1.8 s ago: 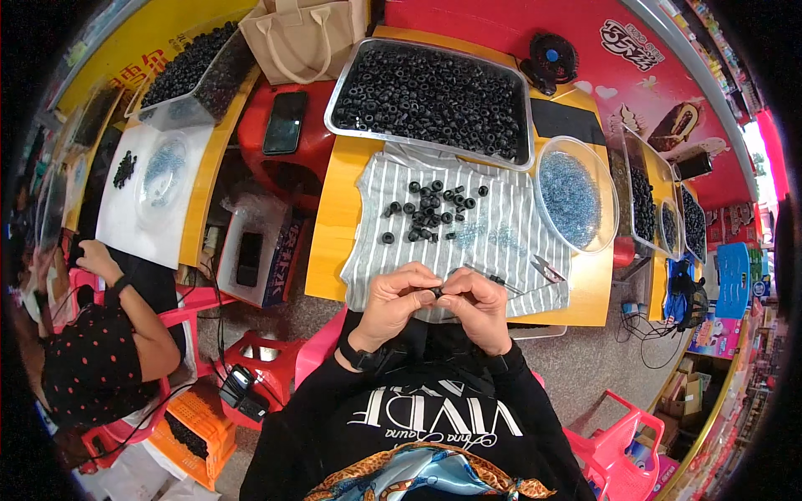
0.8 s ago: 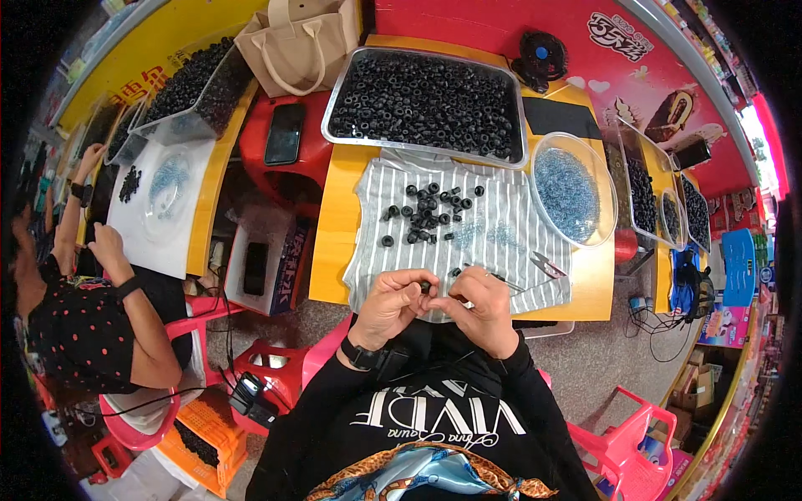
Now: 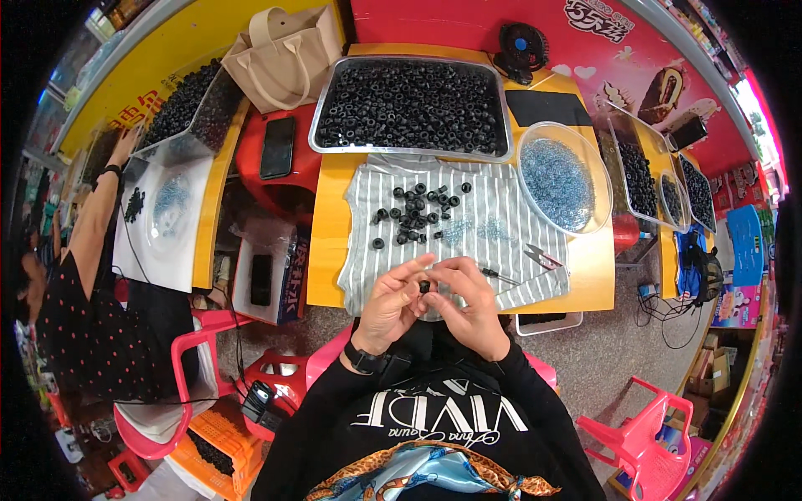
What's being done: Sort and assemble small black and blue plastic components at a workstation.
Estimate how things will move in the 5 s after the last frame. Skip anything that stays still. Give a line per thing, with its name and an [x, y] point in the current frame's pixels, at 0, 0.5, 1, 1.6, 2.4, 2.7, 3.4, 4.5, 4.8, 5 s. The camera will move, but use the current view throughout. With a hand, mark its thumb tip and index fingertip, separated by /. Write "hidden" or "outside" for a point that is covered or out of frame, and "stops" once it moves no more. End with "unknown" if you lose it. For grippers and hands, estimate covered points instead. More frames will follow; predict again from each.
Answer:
black plastic ring assembly: [412, 234] [412, 234] [412, 234] [412, 234] [412, 234] [416, 240] [429, 289] hidden hidden hidden
left hand: [413, 282]/[431, 261] [410, 280]/[430, 256] [423, 292]/[435, 259] [417, 281]/[423, 260] [412, 273]/[416, 266] [414, 274]/[416, 266] [429, 298]/[435, 282] [419, 282]/[429, 277] stops
right hand: [432, 298]/[433, 274] [458, 291]/[463, 268] [439, 301]/[437, 282] [643, 211]/[647, 201] [435, 251]/[438, 243] [426, 249]/[429, 240] [446, 293]/[447, 282] [462, 245]/[470, 242] [470, 247]/[473, 244] [474, 248]/[475, 245]

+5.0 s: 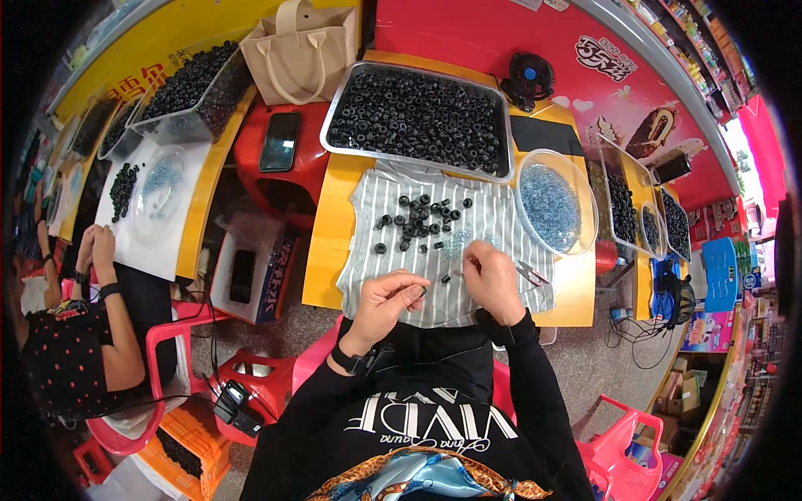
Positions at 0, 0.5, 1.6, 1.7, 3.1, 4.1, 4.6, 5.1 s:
black plastic ring assembly: hidden hidden [424, 298] [422, 296] [413, 281] [422, 287] stops
small black cylindrical insert: [446, 278] [446, 278] [446, 278] [446, 278] [433, 280] [432, 288] hidden hidden
left hand: [419, 289]/[428, 285] [417, 288]/[426, 284] [419, 303]/[431, 296] [416, 299]/[428, 292] [405, 282]/[418, 271] [412, 289]/[423, 277] [419, 294]/[427, 280] [420, 295]/[427, 283]
right hand: [470, 261]/[470, 258] [462, 258]/[466, 255] [442, 293]/[450, 291] [448, 287]/[456, 284] [444, 288]/[446, 279] [440, 286]/[437, 286] [436, 292]/[433, 286] [437, 293]/[434, 287]

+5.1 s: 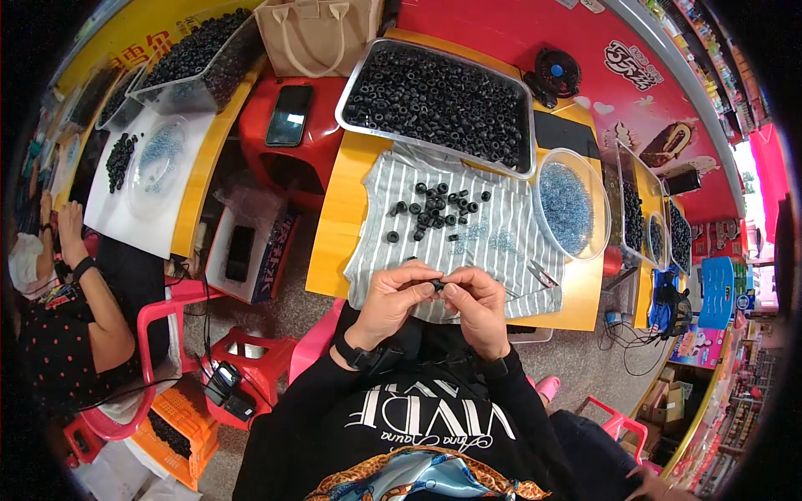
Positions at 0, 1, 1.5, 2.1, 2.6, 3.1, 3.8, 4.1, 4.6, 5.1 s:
black plastic ring assembly: [437, 286] [437, 287] [435, 290] [436, 289] [424, 284] [418, 275] [422, 280] stops
thin metal pick with black grip: hidden hidden hidden hidden hidden [493, 281] [443, 295] stops
left hand: [430, 288]/[439, 276] [432, 293]/[438, 280] [431, 294]/[437, 282] [433, 299]/[445, 281] [414, 278]/[434, 282] [408, 274]/[427, 268] [421, 284]/[432, 274] [427, 290]/[431, 273] [432, 296]/[434, 271] [431, 295]/[435, 275]
right hand: [449, 288]/[446, 281] [450, 287]/[447, 289] [445, 291]/[447, 293] [432, 299]/[451, 296] [443, 301]/[464, 298] [496, 287]/[503, 282] [457, 311]/[449, 292] [454, 314]/[446, 293] stops

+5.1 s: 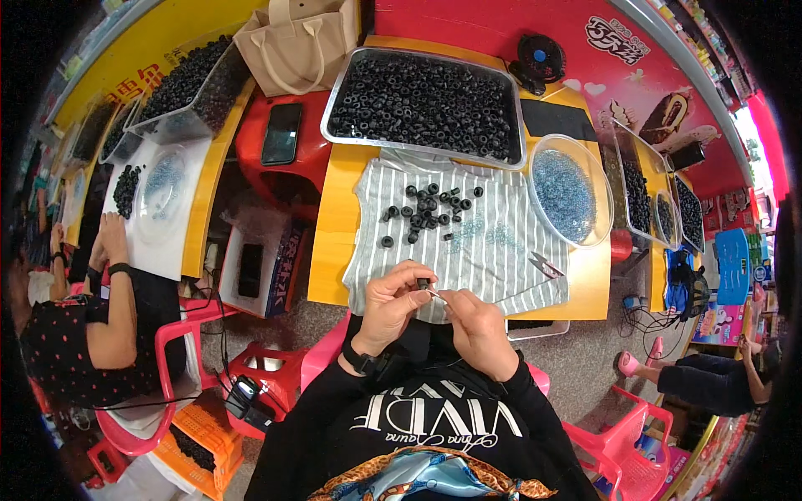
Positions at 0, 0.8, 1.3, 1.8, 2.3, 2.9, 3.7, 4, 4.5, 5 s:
black plastic ring assembly: [422, 283] [425, 285] [424, 286] [423, 280] [428, 290] [457, 287] hidden hidden [462, 291] [457, 302]
thin metal pick with black grip: [445, 301] [447, 311] [444, 316] [462, 305] [495, 271] stops
left hand: [431, 297]/[433, 275] [434, 298]/[435, 277] [436, 295]/[434, 278] [431, 291]/[434, 273] [417, 291]/[429, 252] [416, 278]/[416, 254] [491, 340]/[496, 318] [489, 332]/[493, 314] [432, 271]/[435, 258] [448, 295]/[447, 295]
right hand: [454, 312]/[444, 297] [446, 316]/[433, 308] [440, 316]/[426, 313] [464, 308]/[458, 300] [450, 299]/[449, 275] [454, 298]/[455, 281] [447, 313]/[440, 294] [453, 288]/[457, 273] [454, 303]/[461, 288] [452, 310]/[457, 296]

